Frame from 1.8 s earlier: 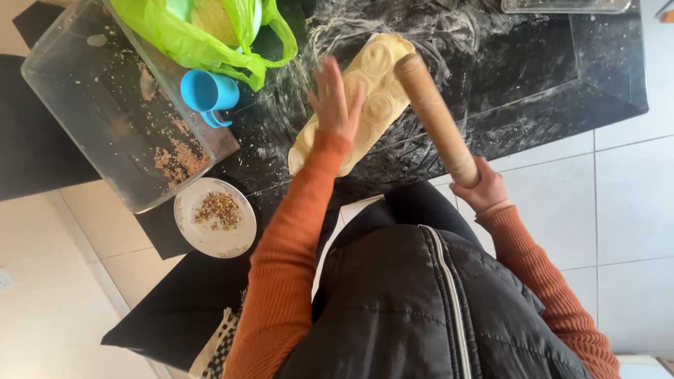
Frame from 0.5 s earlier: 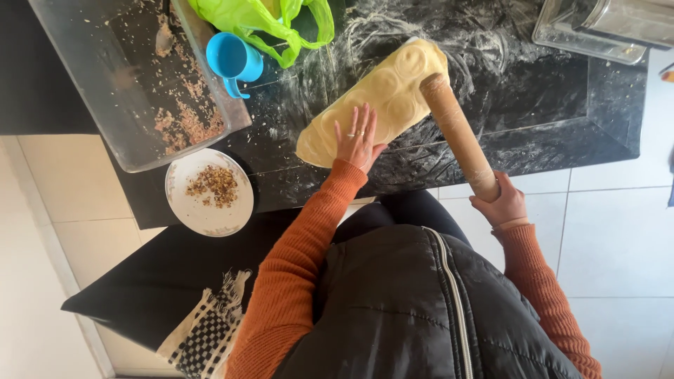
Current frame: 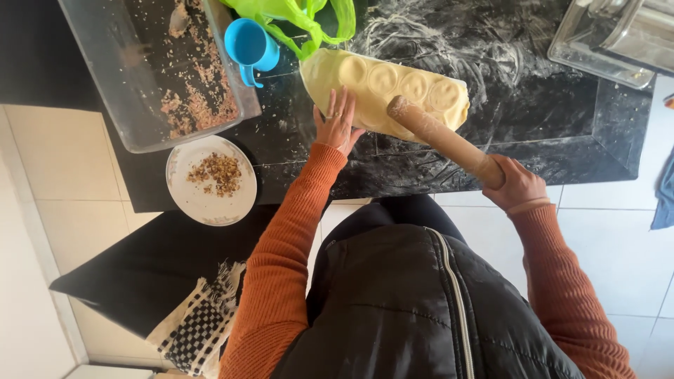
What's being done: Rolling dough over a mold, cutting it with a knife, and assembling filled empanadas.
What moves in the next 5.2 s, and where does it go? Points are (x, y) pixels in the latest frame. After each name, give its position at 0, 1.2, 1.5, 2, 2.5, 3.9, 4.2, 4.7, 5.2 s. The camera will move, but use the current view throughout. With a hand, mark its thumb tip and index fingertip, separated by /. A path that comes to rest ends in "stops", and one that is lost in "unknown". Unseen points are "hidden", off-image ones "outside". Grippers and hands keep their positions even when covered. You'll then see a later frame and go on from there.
wooden rolling pin: (447, 141) (439, 146) (438, 147) (458, 135) (451, 131) (448, 168) (461, 155) (427, 138) (419, 147)
left hand: (362, 133)/(352, 92) (389, 116)/(388, 83) (387, 119)/(386, 86) (367, 75)/(359, 46) (391, 67)/(383, 35) (356, 93)/(336, 64) (368, 119)/(345, 92) (377, 105)/(350, 76) (403, 93)/(418, 69)
right hand: (484, 186)/(492, 157) (491, 170)/(492, 149) (489, 175)/(494, 148) (487, 185)/(499, 156) (493, 175)/(501, 143) (485, 206)/(494, 189) (482, 209)/(498, 191) (453, 192)/(468, 172) (450, 198)/(458, 173)

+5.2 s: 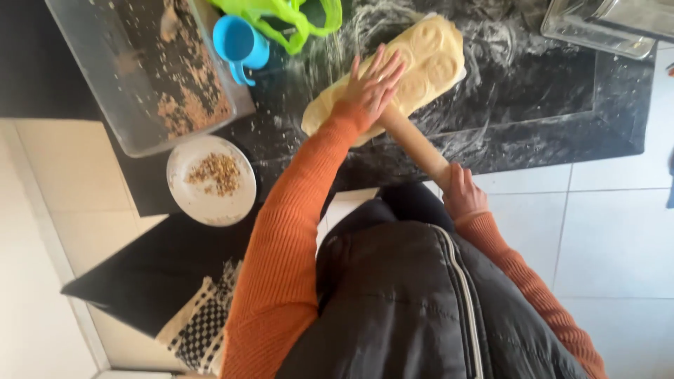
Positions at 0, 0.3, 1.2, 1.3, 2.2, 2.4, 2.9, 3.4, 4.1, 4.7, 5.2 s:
wooden rolling pin: (413, 141) (409, 143) (406, 144) (411, 147) (445, 124) (434, 131) (415, 115) (415, 122) (398, 148) (452, 142) (413, 135)
empanada mold covered with dough: (386, 81) (386, 81) (386, 81) (386, 81) (384, 87) (381, 85) (383, 91) (383, 91) (383, 91) (387, 96) (391, 88)
left hand: (393, 87)/(406, 62) (384, 90)/(391, 61) (379, 97)/(386, 65) (387, 92)/(394, 61) (377, 134)/(342, 92) (369, 139)/(342, 100) (350, 82)/(330, 46) (379, 70)/(375, 35) (352, 118)/(348, 87) (361, 132)/(337, 107) (376, 143)/(346, 120)
right hand: (447, 190)/(454, 164) (442, 192)/(452, 163) (440, 191)/(450, 169) (437, 193)/(450, 169) (455, 186)/(471, 164) (463, 183)/(475, 154) (463, 151)/(466, 123) (466, 154)/(468, 131) (443, 180)/(451, 162) (467, 195)/(491, 179) (436, 187)/(454, 167)

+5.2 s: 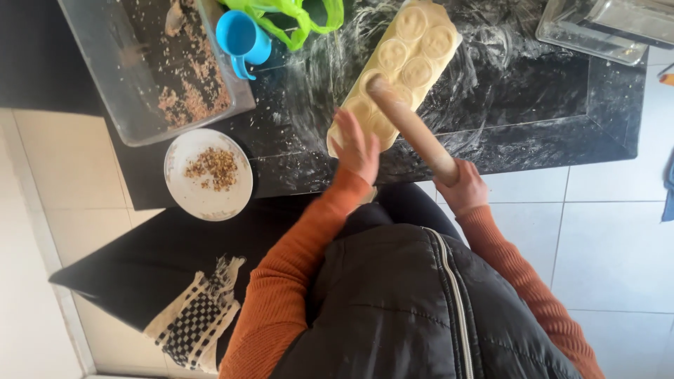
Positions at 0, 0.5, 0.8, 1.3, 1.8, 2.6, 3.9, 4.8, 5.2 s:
wooden rolling pin: (413, 128) (370, 109) (370, 113) (367, 119) (371, 115) (450, 120) (421, 156) (423, 154) (427, 159)
left hand: (376, 135)/(346, 110) (345, 66)/(332, 41) (342, 72)/(339, 46) (331, 87)/(330, 67) (333, 76)/(334, 55) (373, 144)/(341, 109) (372, 118)/(379, 84) (368, 119)/(371, 89) (354, 142)/(339, 117)
right hand: (435, 181)/(453, 162) (406, 134)/(425, 133) (406, 139)/(428, 142) (397, 150)/(418, 137) (399, 139)/(429, 125) (460, 176)/(483, 165) (472, 184)/(474, 167) (472, 177)/(477, 161) (485, 173)/(487, 165)

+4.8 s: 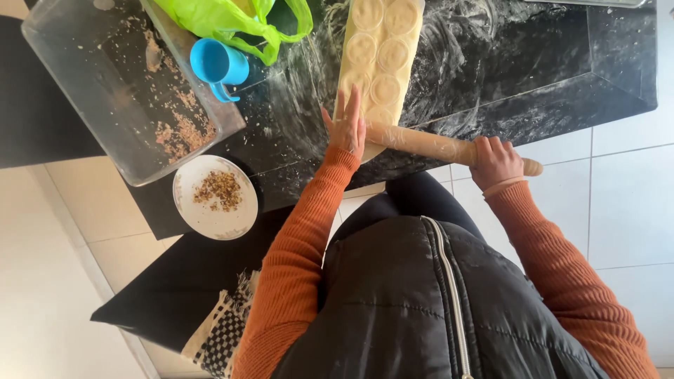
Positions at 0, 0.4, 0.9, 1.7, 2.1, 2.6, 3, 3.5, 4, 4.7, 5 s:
wooden rolling pin: (419, 143) (425, 147) (446, 135) (438, 133) (446, 127) (430, 138) (430, 137) (423, 141) (437, 134) (442, 132) (432, 129)
left hand: (358, 116)/(355, 86) (348, 142)/(328, 119) (372, 145)/(341, 121) (420, 68)/(419, 30) (379, 73)/(352, 41) (361, 85)/(342, 54) (410, 66)/(411, 26) (383, 91)/(392, 60) (399, 69)/(400, 56) (403, 123)/(361, 92) (376, 82)/(339, 57)
right hand: (475, 159)/(478, 141) (488, 153)/(488, 145) (477, 180)/(494, 165) (465, 180)/(483, 157) (466, 180)/(484, 160) (460, 185)/(476, 162) (454, 185)/(471, 165) (457, 180)/(470, 161) (454, 183)/(474, 162) (459, 186)/(478, 166) (454, 181)/(473, 160)

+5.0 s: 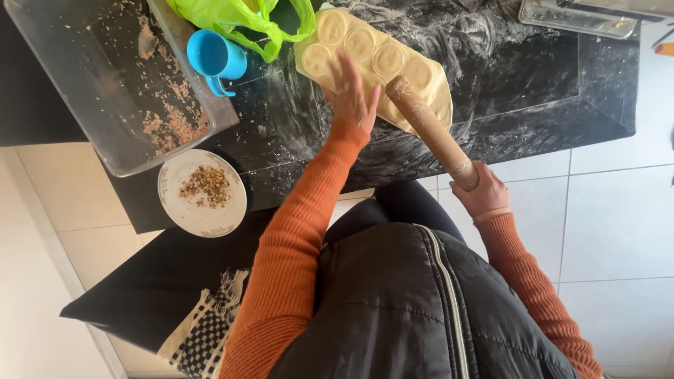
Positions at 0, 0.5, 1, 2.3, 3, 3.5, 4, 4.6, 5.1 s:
wooden rolling pin: (433, 133) (429, 131) (425, 140) (443, 164) (485, 146) (478, 147) (443, 131) (416, 123) (412, 128)
left hand: (382, 81)/(348, 52) (406, 69)/(412, 29) (389, 87)/(391, 51) (389, 84)/(384, 39) (384, 110)/(379, 67) (361, 70)/(341, 29) (368, 116)/(335, 89) (411, 51)/(418, 5) (375, 76)/(385, 40)
right hand: (451, 185)/(470, 166) (461, 182)/(475, 158) (457, 189)/(470, 158) (477, 199)/(484, 184) (492, 195)/(514, 182) (486, 200)/(508, 185) (451, 187)/(474, 169) (437, 173)/(457, 149) (448, 170)/(457, 146)

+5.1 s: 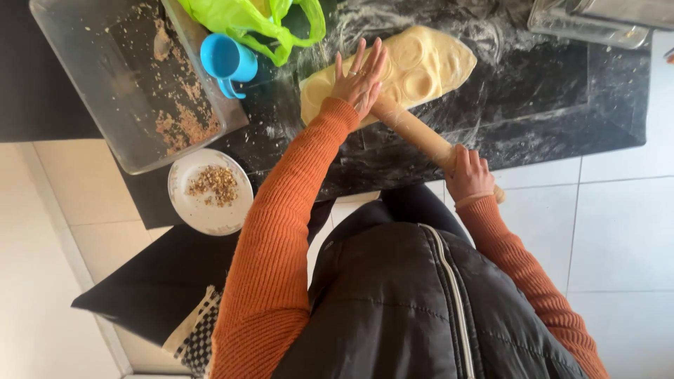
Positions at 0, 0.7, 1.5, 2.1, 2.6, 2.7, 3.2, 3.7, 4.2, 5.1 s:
wooden rolling pin: (412, 130) (453, 129) (409, 125) (407, 130) (427, 119) (429, 121) (471, 118) (411, 112) (403, 108) (447, 100)
empanada mold covered with dough: (383, 78) (380, 82) (383, 85) (383, 85) (383, 85) (383, 85) (372, 84) (369, 94) stops
left hand: (376, 78)/(385, 44) (353, 89)/(332, 58) (386, 67)/(379, 29) (373, 81)/(382, 45) (424, 41)/outside (420, 31)/outside (360, 119)/(335, 91) (366, 50)/(359, 18) (392, 54)/(406, 20) (344, 110)/(316, 83)
right hand: (449, 171)/(457, 147) (454, 186)/(478, 168) (432, 176)/(448, 152) (431, 175)/(446, 151) (436, 161)/(461, 140) (437, 164)/(461, 144) (466, 176)/(489, 163) (423, 165)/(445, 150) (429, 167)/(447, 137) (451, 169)/(473, 147)

